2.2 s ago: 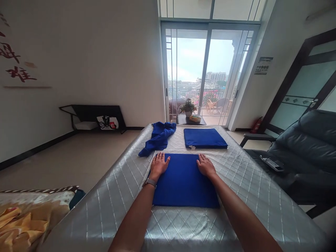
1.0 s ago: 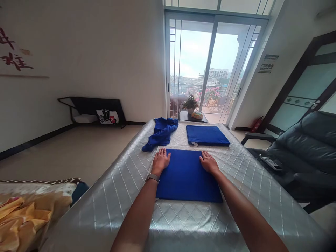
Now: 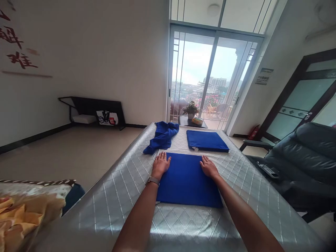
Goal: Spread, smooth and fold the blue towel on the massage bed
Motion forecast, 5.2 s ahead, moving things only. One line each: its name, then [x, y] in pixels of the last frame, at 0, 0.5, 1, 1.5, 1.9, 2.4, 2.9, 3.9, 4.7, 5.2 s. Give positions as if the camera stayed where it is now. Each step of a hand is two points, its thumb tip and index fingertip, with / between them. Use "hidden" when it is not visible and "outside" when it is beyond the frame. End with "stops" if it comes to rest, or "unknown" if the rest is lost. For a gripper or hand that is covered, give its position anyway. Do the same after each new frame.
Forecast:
left hand: [170, 157]/[165, 153] [168, 157]/[164, 152] [168, 157]/[163, 153] [189, 166]/[186, 159] [198, 172]/[195, 164] [193, 162]/[189, 156] [171, 159]/[165, 154] [172, 160]/[166, 154] [174, 159]/[169, 153] [201, 163]/[198, 158]
right hand: [201, 162]/[202, 156] [203, 162]/[203, 155] [201, 170]/[203, 163] [201, 169]/[203, 163] [202, 169]/[204, 163] [202, 169]/[204, 163] [202, 169]/[204, 163] [200, 163]/[202, 157] stops

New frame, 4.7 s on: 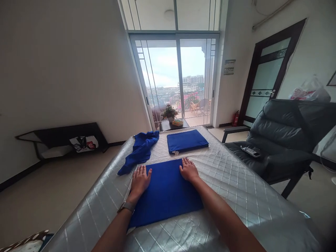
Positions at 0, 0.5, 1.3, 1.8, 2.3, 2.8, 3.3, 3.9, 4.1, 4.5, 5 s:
left hand: [153, 170]/[147, 165] [182, 165]/[180, 161] [151, 171]/[145, 167] [151, 171]/[145, 167] [151, 171]/[145, 167] [151, 171]/[145, 167] [151, 171]/[146, 167] [146, 173]/[139, 169] [146, 174]/[139, 169] [186, 176]/[184, 168] [153, 183]/[147, 175]

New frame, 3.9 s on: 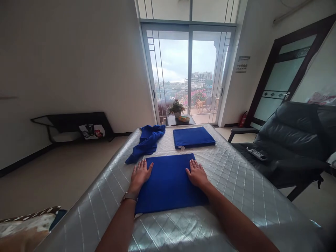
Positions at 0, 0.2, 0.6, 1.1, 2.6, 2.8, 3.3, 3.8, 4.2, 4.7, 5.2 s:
left hand: [152, 164]/[145, 161] [152, 165]/[146, 160] [191, 171]/[190, 164] [158, 175]/[153, 167] [153, 178]/[147, 170] [172, 180]/[168, 170] [183, 187]/[179, 176] [153, 201]/[146, 186] [153, 204]/[146, 188] [201, 200]/[198, 185] [154, 204]/[148, 189]
right hand: [187, 169]/[190, 161] [186, 169]/[190, 161] [189, 171]/[189, 162] [187, 169]/[190, 161] [190, 186]/[193, 174] unknown

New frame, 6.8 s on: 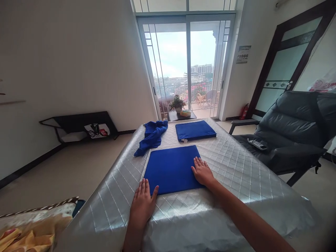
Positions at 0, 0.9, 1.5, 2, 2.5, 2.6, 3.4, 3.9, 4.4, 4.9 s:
left hand: [157, 189]/[146, 180] [181, 168]/[175, 161] [160, 168]/[154, 163] [159, 168]/[152, 163] [181, 167]/[177, 158] [195, 164]/[190, 156] [161, 162]/[155, 157] [159, 162]/[152, 158] stops
right hand: [192, 167]/[194, 159] [192, 167]/[194, 159] [192, 167]/[193, 159] [189, 158]/[192, 151] [190, 158]/[192, 151] [191, 159]/[191, 152] [190, 158]/[192, 152] [189, 158]/[192, 151] [188, 152]/[191, 147] [189, 152]/[191, 146]

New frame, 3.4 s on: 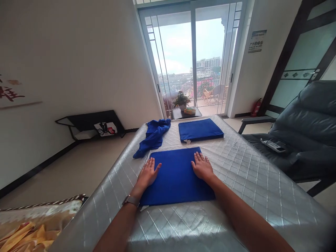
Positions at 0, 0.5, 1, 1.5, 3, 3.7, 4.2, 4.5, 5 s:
left hand: [161, 165]/[155, 159] [159, 165]/[153, 159] [159, 164]/[153, 159] [159, 165]/[151, 159] [166, 154]/[161, 151] [162, 155]/[157, 151] [162, 155]/[156, 151] [164, 155]/[156, 149] [194, 161]/[191, 154]
right hand: [192, 161]/[195, 154] [192, 162]/[195, 154] [191, 154]/[194, 148] [192, 154]/[195, 147] [193, 154]/[195, 148] [193, 154]/[194, 147] [192, 160]/[196, 153] stops

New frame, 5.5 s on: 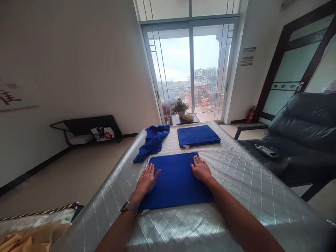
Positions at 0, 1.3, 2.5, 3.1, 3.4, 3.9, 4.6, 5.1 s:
left hand: [160, 171]/[154, 165] [179, 175]/[176, 166] [158, 183]/[153, 175] [166, 183]/[161, 172] [201, 184]/[198, 172] [163, 188]/[160, 177] [157, 191]/[152, 180] [165, 190]/[160, 178]

